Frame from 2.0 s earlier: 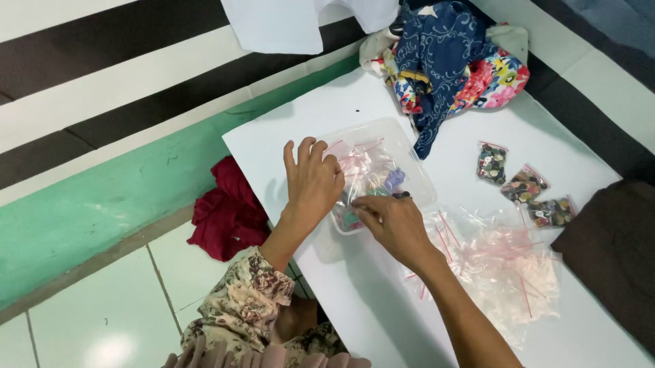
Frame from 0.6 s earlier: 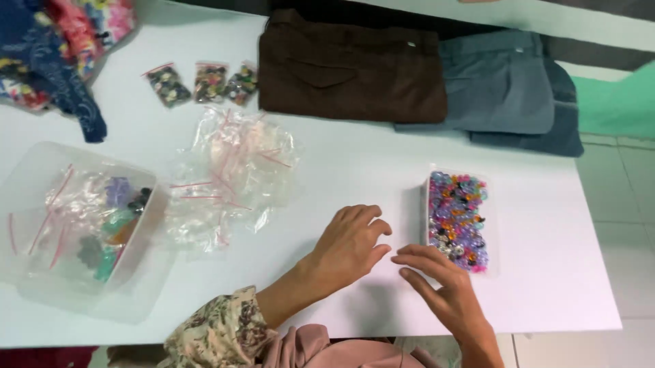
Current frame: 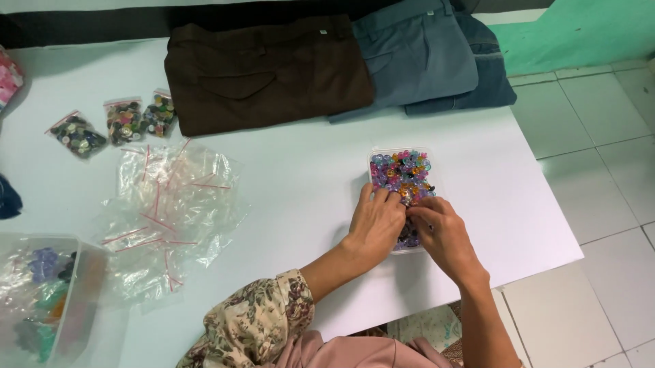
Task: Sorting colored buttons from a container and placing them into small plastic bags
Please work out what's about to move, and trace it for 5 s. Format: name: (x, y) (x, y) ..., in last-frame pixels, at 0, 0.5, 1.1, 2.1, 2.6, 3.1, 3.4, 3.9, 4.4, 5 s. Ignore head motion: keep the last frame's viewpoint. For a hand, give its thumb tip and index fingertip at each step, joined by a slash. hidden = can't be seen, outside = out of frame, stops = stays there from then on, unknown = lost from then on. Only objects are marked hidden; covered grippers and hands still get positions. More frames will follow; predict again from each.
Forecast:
translucent purple button: hidden hidden hidden (316, 202) (306, 207) stops
translucent purple button: hidden hidden hidden (323, 203) (312, 207) stops
left hand: (392, 220)/(395, 215) (394, 190)/(401, 188) (411, 189)/(412, 185) (316, 204)/(315, 200) (306, 213)/(305, 205) (371, 183)/(371, 176) (376, 178)/(375, 175) (381, 184)/(376, 175) (312, 221)/(302, 216) (312, 237)/(303, 231)
right hand: (416, 218)/(410, 211) (443, 197)/(435, 187) (429, 199)/(426, 194) (332, 206)/(327, 202) (319, 211)/(316, 204) (388, 187)/(386, 179) (394, 183)/(395, 176) (393, 183)/(395, 177) (394, 185)/(396, 178) (322, 234)/(317, 225)

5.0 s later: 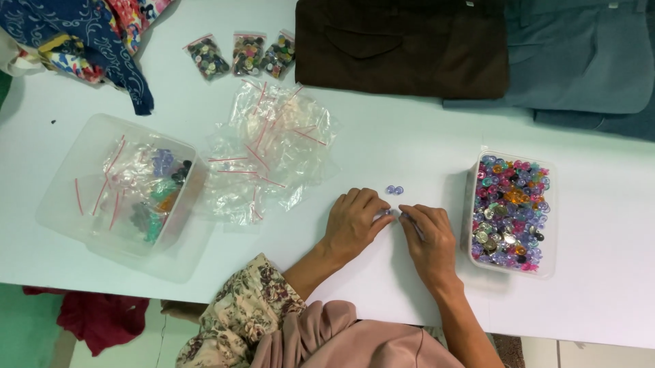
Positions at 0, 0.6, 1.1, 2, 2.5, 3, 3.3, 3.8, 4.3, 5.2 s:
translucent purple button: hidden hidden hidden hidden hidden hidden (404, 227) (387, 223) stops
translucent purple button: hidden hidden hidden hidden hidden hidden (436, 237) (395, 223) stops
left hand: (390, 217)/(384, 208) (390, 215)/(385, 207) (390, 209)/(394, 203) (477, 249)/(474, 248) (462, 244)/(465, 247) (473, 237)/(473, 226) (404, 231)/(401, 222) (390, 227)/(387, 217) (408, 228)/(407, 222) (469, 247)/(469, 255)
right hand: (404, 217)/(403, 207) (404, 214)/(401, 203) (410, 222)/(407, 212) (498, 260)/(489, 249) (482, 248)/(483, 237) (488, 242)/(491, 227) (439, 244)/(441, 230) (402, 227)/(401, 218) (412, 238)/(409, 231) (493, 261)/(498, 248)

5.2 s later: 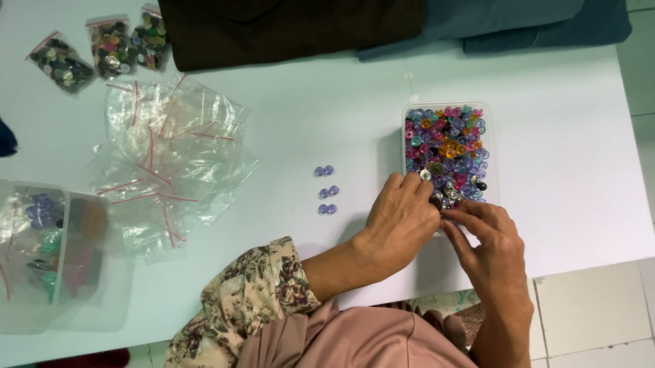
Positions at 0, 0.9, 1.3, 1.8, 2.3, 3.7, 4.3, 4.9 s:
translucent purple button: hidden (372, 229) (328, 228) stops
translucent purple button: hidden (408, 233) (336, 229) stops
translucent purple button: hidden hidden hidden hidden hidden (347, 192) (316, 192) (316, 194)
translucent purple button: hidden hidden hidden hidden hidden (381, 195) (322, 191) (322, 193)
left hand: (418, 215)/(419, 223) (367, 231)/(364, 227) (322, 230)/(319, 227) (338, 220)/(330, 221) (415, 218)/(428, 218) (341, 199)/(337, 190) (305, 195)/(307, 187) (198, 212)/(202, 204)
right hand: (442, 226)/(445, 211) (407, 239)/(411, 233) (337, 233)/(334, 228) (349, 249)/(346, 243) (453, 220)/(455, 207) (384, 194)/(384, 189) (324, 190)/(323, 188) (260, 193)/(262, 189)

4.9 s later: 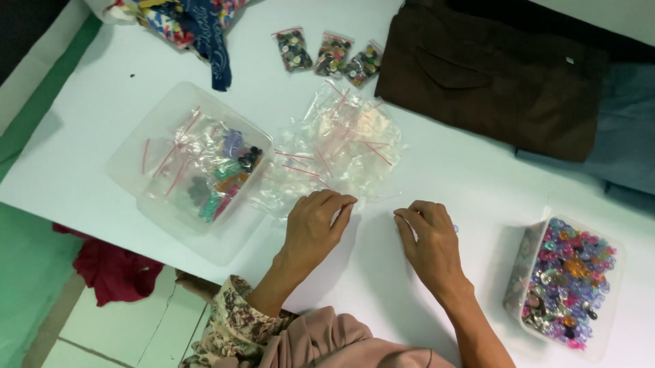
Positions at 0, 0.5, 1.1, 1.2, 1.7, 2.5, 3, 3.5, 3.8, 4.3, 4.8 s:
small clear zip bag with red seal: hidden (323, 206) (358, 238) (363, 243) (372, 276) (405, 303) (447, 281) (447, 286) (431, 293) (422, 295) (423, 284)
left hand: (350, 206)/(352, 201) (316, 222)/(316, 214) (338, 229)/(322, 254) (355, 242)/(351, 271) (396, 248)/(389, 234) (411, 292)/(412, 299) (445, 290)/(440, 284) (442, 286)/(441, 284) (429, 321)/(460, 286) (421, 323)/(454, 306) (421, 303)/(451, 283)
right hand: (400, 217)/(401, 214) (333, 223)/(337, 218) (379, 254)/(375, 247) (386, 261)/(381, 254) (388, 297)/(385, 290) (399, 338)/(394, 330) (462, 308)/(475, 292) (449, 298)/(458, 295) (447, 306)/(446, 307) (436, 316)/(436, 315) (452, 313)/(459, 308)

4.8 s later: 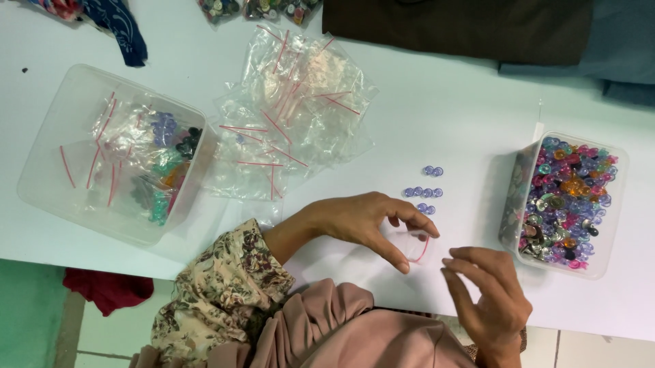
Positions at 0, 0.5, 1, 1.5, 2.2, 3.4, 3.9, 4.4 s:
translucent purple button: (430, 210) (430, 210) (430, 210) (430, 210) (431, 209) (428, 231) hidden hidden
small clear zip bag with red seal: (406, 245) (400, 228) (400, 230) (397, 235) (395, 226) stops
left hand: (406, 268)/(437, 237) (398, 252)/(431, 216) (400, 252)/(429, 218) (403, 255)/(431, 222) (399, 252)/(422, 214) (403, 248)/(429, 217) (402, 253)/(426, 213) (401, 253)/(423, 214)
right hand: (443, 268)/(449, 263) (428, 234)/(430, 216) (423, 231)/(423, 218) (429, 245)/(439, 234) (434, 214)/(436, 203) (431, 235)/(436, 227) (448, 200)/(447, 191) (433, 196)/(431, 189)

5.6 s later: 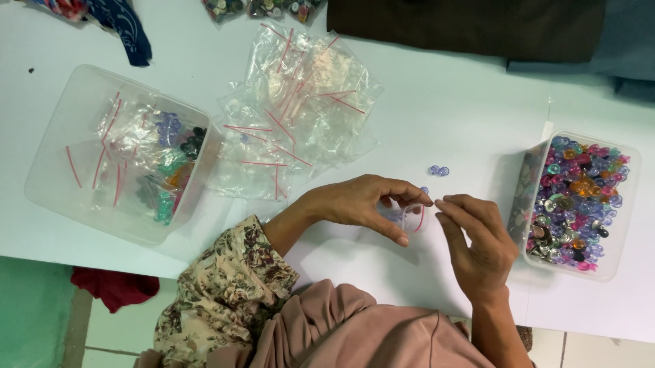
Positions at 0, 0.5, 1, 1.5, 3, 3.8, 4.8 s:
translucent purple button: (424, 190) (424, 196) (423, 202) (423, 209) hidden hidden hidden
small clear zip bag with red seal: (402, 217) (400, 206) (401, 209) (399, 211) (398, 212) (400, 214) (440, 185)
left hand: (405, 244)/(426, 205) (398, 233)/(422, 189) (401, 235)/(426, 192) (404, 237)/(425, 196) (403, 239)/(423, 199) (405, 240)/(428, 201) (403, 166)/(421, 167)
right hand: (441, 212)/(441, 204) (424, 197)/(419, 192) (427, 195)/(422, 196) (426, 217)/(425, 209) (437, 191)/(435, 185) (438, 211)/(431, 193) (469, 207)/(478, 201)

